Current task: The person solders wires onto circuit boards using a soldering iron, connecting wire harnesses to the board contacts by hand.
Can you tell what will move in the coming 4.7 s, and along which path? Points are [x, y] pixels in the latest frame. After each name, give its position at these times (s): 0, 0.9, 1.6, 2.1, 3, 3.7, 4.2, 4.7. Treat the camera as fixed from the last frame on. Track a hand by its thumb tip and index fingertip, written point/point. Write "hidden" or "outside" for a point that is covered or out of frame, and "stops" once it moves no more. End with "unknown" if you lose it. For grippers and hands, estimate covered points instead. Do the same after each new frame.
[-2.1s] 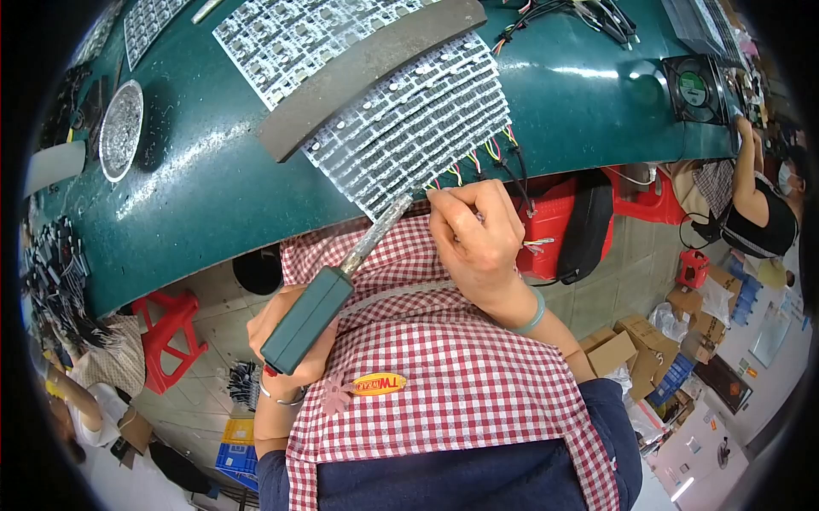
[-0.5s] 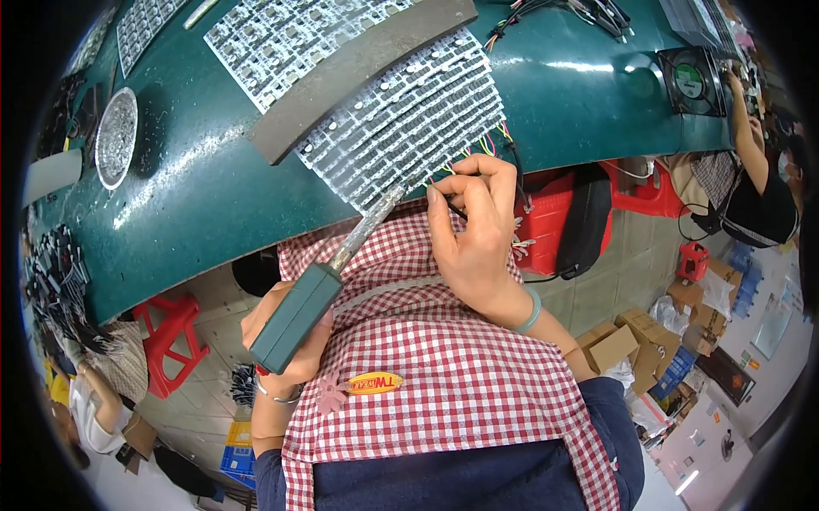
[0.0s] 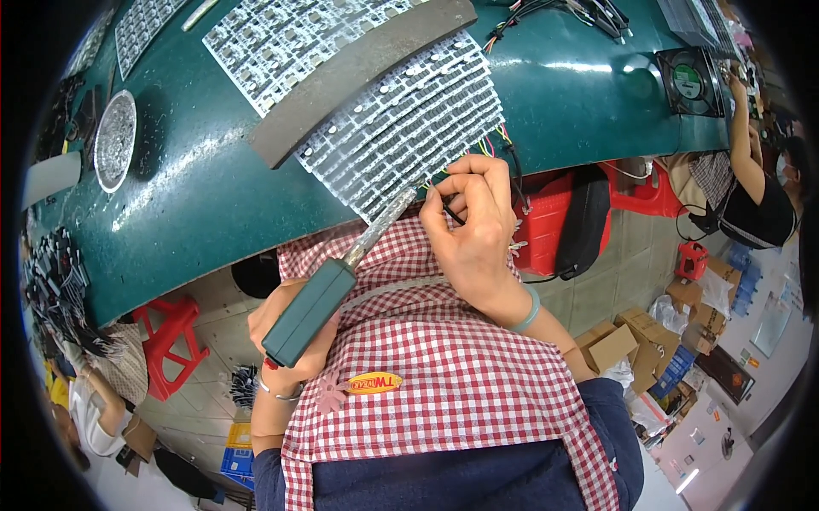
soldering iron with dark green handle: [333, 277] [317, 289] [324, 288] [333, 286] [312, 300] [331, 286] [121, 372] [123, 250]
black wire harness with colored leads: [454, 215] [454, 214] [451, 214] [449, 213] [447, 211] [445, 211] [443, 208] [433, 194]
left hand: [331, 312]/[325, 296] [321, 317]/[314, 304] [325, 319]/[317, 303] [327, 319]/[321, 303] [308, 321]/[299, 307] [326, 317]/[321, 299] [158, 344]/[135, 326] [166, 263]/[144, 251]
right hand: [437, 193]/[444, 188] [438, 193]/[444, 188] [430, 201]/[439, 196] [429, 197]/[435, 196] [428, 202]/[438, 198] [428, 200]/[436, 198] [429, 201]/[438, 200] [508, 103]/[511, 96]

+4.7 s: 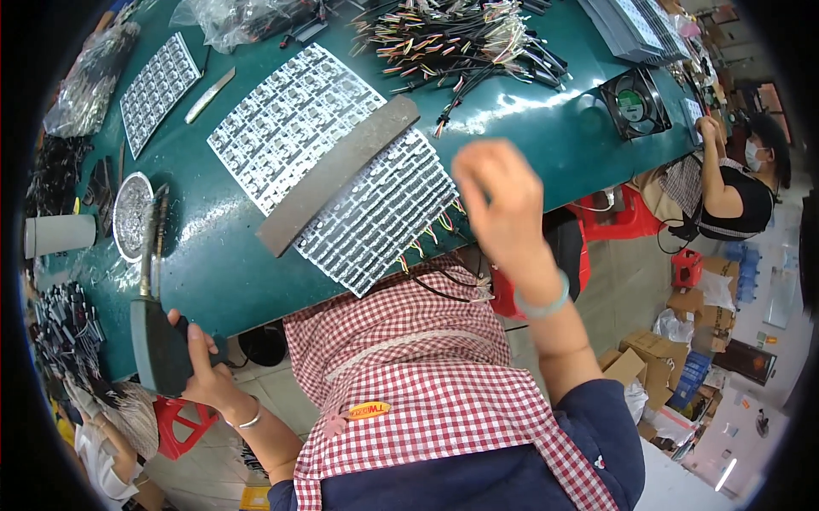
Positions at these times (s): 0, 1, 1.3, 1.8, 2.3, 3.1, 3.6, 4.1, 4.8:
soldering iron with dark green handle: [150, 313] [273, 348] [306, 356] [324, 355] [330, 354] [318, 366] stops
black wire harness with colored leads: [461, 95] [428, 273] [416, 294] [416, 296] [416, 294] [412, 289] [410, 291] [417, 294] [414, 282]
left hand: [189, 327]/[168, 316] [298, 372]/[274, 354] [320, 381]/[305, 366] [331, 382]/[322, 368] [334, 382]/[325, 369] [324, 389]/[316, 377] [325, 390]/[317, 376] [327, 389]/[319, 376] [324, 382]/[315, 370]
right hand: [456, 181]/[457, 175] [407, 275]/[402, 267] [402, 281]/[396, 277] [407, 283]/[396, 277] [403, 280]/[394, 275] [404, 281]/[393, 275] [401, 285]/[389, 280] [399, 284]/[397, 278] [397, 274]/[402, 268]

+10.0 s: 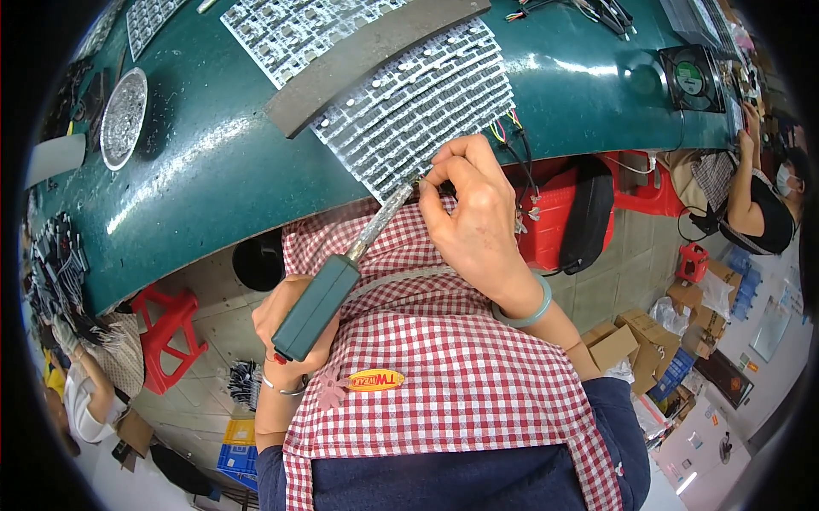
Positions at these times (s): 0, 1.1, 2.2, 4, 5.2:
soldering iron with dark green handle: [338, 273] [126, 235] [301, 292] [327, 302] [312, 309]
black wire harness with colored leads: [447, 192] [455, 224] hidden hidden hidden
black wire harness with colored leads: [540, 6] [541, 7] [437, 224] stops
left hand: [330, 308]/[324, 292] [170, 248]/[148, 238] [319, 323]/[303, 305] [324, 332]/[315, 324] [320, 334]/[308, 319]
right hand: [435, 184]/[440, 185] [534, 28]/[534, 18] [425, 204]/[417, 191] [410, 214]/[403, 206] [409, 209]/[413, 208]

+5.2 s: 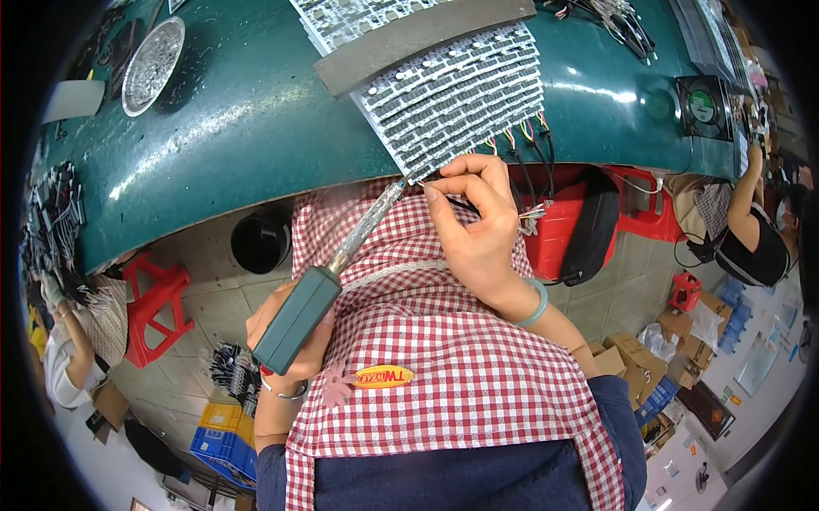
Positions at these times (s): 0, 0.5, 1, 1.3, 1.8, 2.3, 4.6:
soldering iron with dark green handle: [320, 285] [320, 284] [320, 282] [326, 277] [336, 273] [341, 270] [342, 264]

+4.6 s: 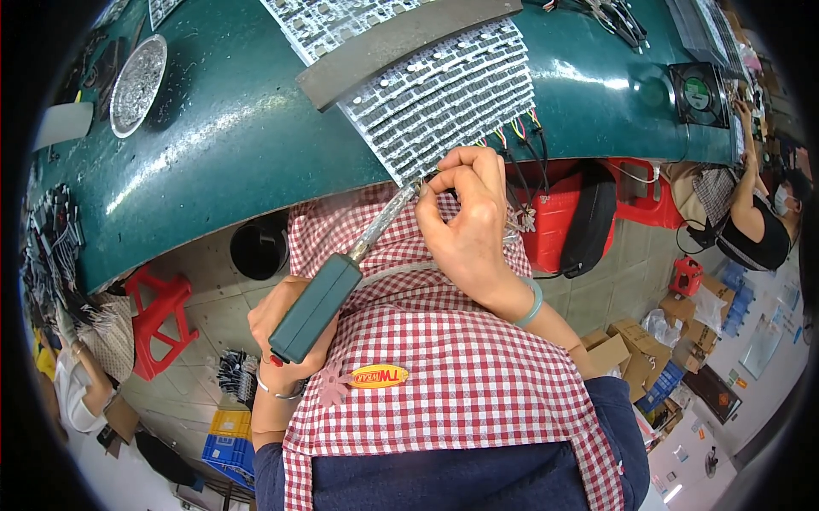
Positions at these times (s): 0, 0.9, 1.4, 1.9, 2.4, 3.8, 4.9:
soldering iron with dark green handle: [339, 272] [322, 279] [332, 276] [343, 272] [295, 297] hidden [399, 184]
black wire harness with colored leads: hidden [457, 230] [458, 201] [458, 199] [457, 198] [462, 223] [462, 223]
black wire harness with colored leads: hidden hidden hidden hidden hidden outside [593, 110]
left hand: [332, 310]/[321, 296] [325, 310]/[317, 292] [329, 309]/[324, 290] [334, 308]/[324, 288] [312, 317]/[299, 299] unknown

